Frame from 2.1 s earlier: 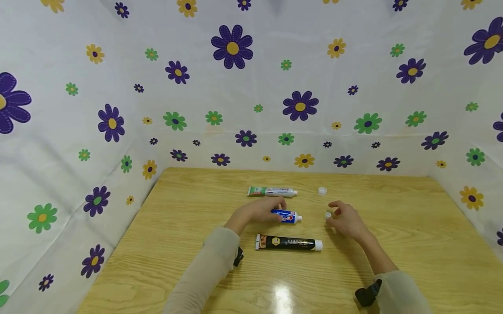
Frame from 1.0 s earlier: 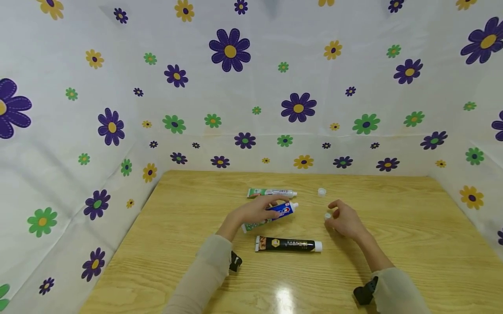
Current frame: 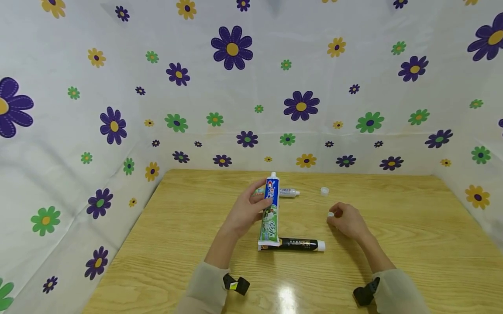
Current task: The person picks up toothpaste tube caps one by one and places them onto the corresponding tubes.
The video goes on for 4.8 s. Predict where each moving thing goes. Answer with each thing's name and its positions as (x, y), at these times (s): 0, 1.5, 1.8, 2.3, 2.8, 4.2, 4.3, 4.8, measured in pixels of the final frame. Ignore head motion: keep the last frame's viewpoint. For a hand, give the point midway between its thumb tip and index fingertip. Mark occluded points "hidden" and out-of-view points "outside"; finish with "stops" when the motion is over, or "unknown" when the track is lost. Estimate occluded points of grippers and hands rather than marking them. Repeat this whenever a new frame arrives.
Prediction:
blue and green toothpaste tube: (270, 212) (276, 222) (276, 218) (277, 217) (276, 221) stops
small white toothpaste cap: (331, 214) (324, 210) (321, 212) (320, 214) (318, 216) (317, 219) (317, 219) (316, 225)
left hand: (261, 187) (279, 216) (280, 213) (281, 213) (281, 217) stops
right hand: (316, 213) (310, 209) (307, 210) (306, 214) (304, 216) (303, 219) (303, 219) (304, 225)

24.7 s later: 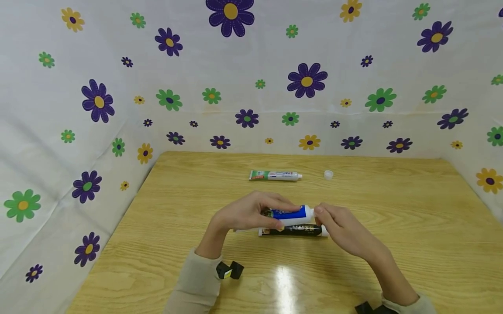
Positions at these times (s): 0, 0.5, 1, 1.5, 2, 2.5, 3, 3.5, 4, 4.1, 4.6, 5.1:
blue and green toothpaste tube: (275, 217) (279, 209) (294, 196) (294, 193) (291, 196) (293, 201) (292, 205) stops
small white toothpaste cap: (314, 213) (317, 207) (334, 196) (333, 194) (324, 197) (324, 203) stops
left hand: (282, 214) (280, 207) (266, 193) (266, 190) (267, 191) (270, 196) (270, 199) (270, 200) (269, 186) (269, 180) (271, 170) (277, 174)
right hand: (305, 213) (307, 208) (324, 198) (321, 195) (314, 197) (312, 204) (312, 205) (312, 206) (315, 196) (317, 191) (322, 177) (321, 172)

